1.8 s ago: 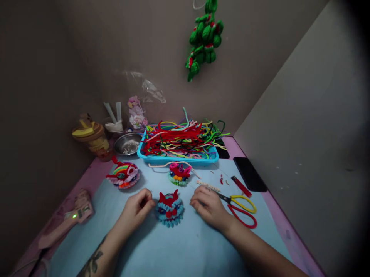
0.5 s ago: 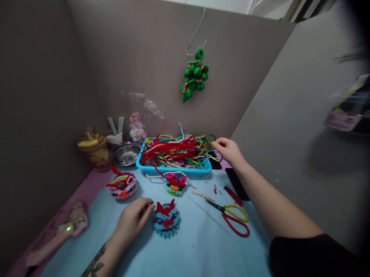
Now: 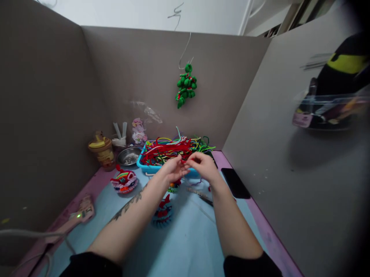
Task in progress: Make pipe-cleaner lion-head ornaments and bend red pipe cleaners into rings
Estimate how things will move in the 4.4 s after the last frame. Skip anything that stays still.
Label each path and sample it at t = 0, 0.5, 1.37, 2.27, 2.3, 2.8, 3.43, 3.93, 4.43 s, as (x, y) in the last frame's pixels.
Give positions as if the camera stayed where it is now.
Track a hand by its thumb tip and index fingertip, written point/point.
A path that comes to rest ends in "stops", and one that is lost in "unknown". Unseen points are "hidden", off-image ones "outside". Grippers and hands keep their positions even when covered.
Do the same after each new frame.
red pipe cleaner: (184, 162) (247, 151) (146, 165) (147, 153) (147, 153) (143, 152) (153, 154) (153, 162) (168, 153)
right hand: (188, 161)/(189, 164) (273, 152)/(274, 157) (210, 163)/(216, 158) unknown

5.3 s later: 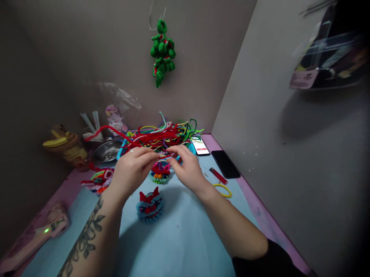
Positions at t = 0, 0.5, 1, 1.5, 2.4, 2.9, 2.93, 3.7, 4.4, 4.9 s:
red pipe cleaner: (128, 139) (163, 160) (166, 160) (166, 161) (170, 159) (170, 157) (170, 157) (171, 159) (176, 160) (169, 163)
left hand: (157, 162)/(161, 159) (159, 164)/(163, 162) (162, 164)/(165, 162) (162, 163)/(163, 162) (172, 165)/(172, 163) (168, 161)/(168, 169) (168, 161)/(167, 169) (168, 165)/(169, 164) (175, 166)/(174, 174) (165, 164)/(167, 165)
right hand: (169, 159)/(165, 153) (169, 159)/(166, 163) (171, 161)/(166, 158) (169, 160)/(167, 160) (172, 155)/(174, 157) (173, 153)/(173, 152) (174, 153)/(173, 152) (175, 157)/(176, 162) (178, 152)/(180, 157) (175, 162)/(173, 166)

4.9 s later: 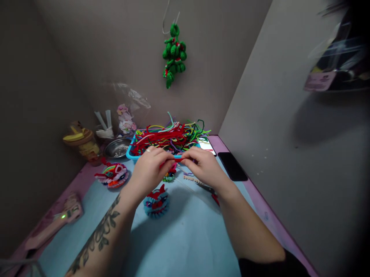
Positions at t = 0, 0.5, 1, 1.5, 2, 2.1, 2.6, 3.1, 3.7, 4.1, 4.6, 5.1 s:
red pipe cleaner: (177, 160) (127, 131) (175, 125) (194, 142) (200, 136) (204, 138) (196, 143) (201, 133) (185, 132) (177, 160) (174, 157) (174, 158)
left hand: (174, 161)/(175, 162) (175, 153)/(176, 158) (174, 157)/(169, 165) (180, 164)/(175, 173) (183, 167)/(181, 158) (183, 166)/(183, 163) (179, 165)/(180, 164) (183, 165)/(181, 157) (176, 160)/(174, 167) (175, 166)/(175, 172) (171, 159)/(170, 164) (170, 159)/(169, 165)
right hand: (183, 160)/(181, 163) (173, 159)/(176, 162) (176, 156)/(176, 152) (176, 161)/(180, 163) (189, 148)/(189, 153) (189, 148)/(190, 153) (190, 148)/(190, 152) (183, 151)/(187, 156) (183, 155)/(181, 156) (183, 158)/(176, 157) (182, 160)/(175, 161) (177, 161)/(174, 160)

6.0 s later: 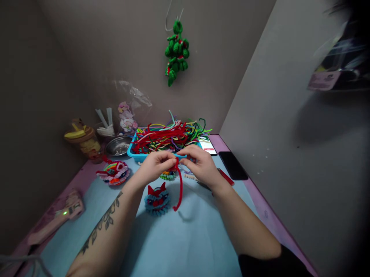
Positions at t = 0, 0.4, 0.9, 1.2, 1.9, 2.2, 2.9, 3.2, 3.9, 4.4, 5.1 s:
red pipe cleaner: (180, 178) (171, 185) (154, 190) (163, 127) (178, 153) (182, 162) (189, 172) (189, 183) (172, 181) (159, 152) (158, 154)
left hand: (176, 160)/(174, 167) (176, 162)/(176, 166) (179, 163)/(177, 169) (176, 162)/(177, 164) (181, 166)/(179, 174) (179, 164)/(177, 169) (179, 157)/(176, 163) (181, 162)/(176, 167) (181, 164)/(183, 165) (181, 160)/(183, 160) (180, 160)/(178, 165)
right hand: (182, 159)/(178, 156) (182, 160)/(176, 161) (182, 161)/(180, 164) (180, 156)/(181, 161) (183, 163)/(178, 161) (182, 160)/(183, 164) (185, 153)/(183, 154) (184, 161)/(182, 157) (184, 161)/(185, 161) (183, 155)/(187, 159) (183, 161)/(182, 148)

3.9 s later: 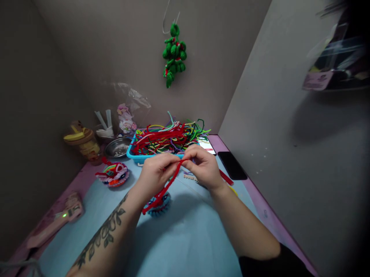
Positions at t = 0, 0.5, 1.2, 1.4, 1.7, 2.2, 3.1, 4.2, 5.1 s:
red pipe cleaner: (171, 182) (157, 153) (157, 156) (164, 158) (184, 167) (186, 177) (177, 195) (151, 170) (164, 155)
left hand: (179, 165)/(182, 166) (179, 161)/(182, 161) (178, 161)/(177, 165) (183, 170)/(177, 175) (184, 171)/(178, 177) (178, 163)/(178, 167) (179, 166)/(173, 169) (179, 161)/(178, 163) (178, 161)/(174, 172)
right hand: (182, 161)/(184, 162) (182, 156)/(185, 160) (182, 161)/(180, 149) (182, 168)/(178, 164) (182, 171)/(182, 169) (179, 160)/(182, 161) (183, 162)/(177, 159) (183, 155)/(181, 158) (181, 163)/(182, 168)

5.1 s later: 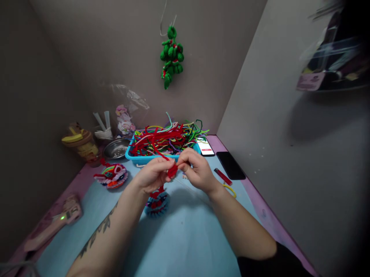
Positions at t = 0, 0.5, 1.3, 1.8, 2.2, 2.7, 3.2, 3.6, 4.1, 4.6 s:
red pipe cleaner: (162, 155) (159, 142) (181, 159) (178, 159) (174, 175) (167, 188) (168, 187) (170, 188) (168, 196) (163, 185)
left hand: (176, 161)/(172, 172) (178, 160)/(174, 170) (175, 161)/(176, 165) (173, 158)/(173, 164) (175, 161)/(170, 168) (177, 162)/(171, 170) (178, 159)/(172, 166) (177, 159)/(170, 167) (177, 158)/(174, 167) (178, 161)/(178, 166)
right hand: (179, 164)/(180, 169) (178, 162)/(178, 153) (177, 160)/(179, 162) (176, 161)/(178, 164) (182, 161)/(175, 158) (183, 163)/(175, 161) (182, 165)/(172, 166) (182, 163)/(173, 165) (182, 160)/(178, 158) (183, 161)/(178, 159)

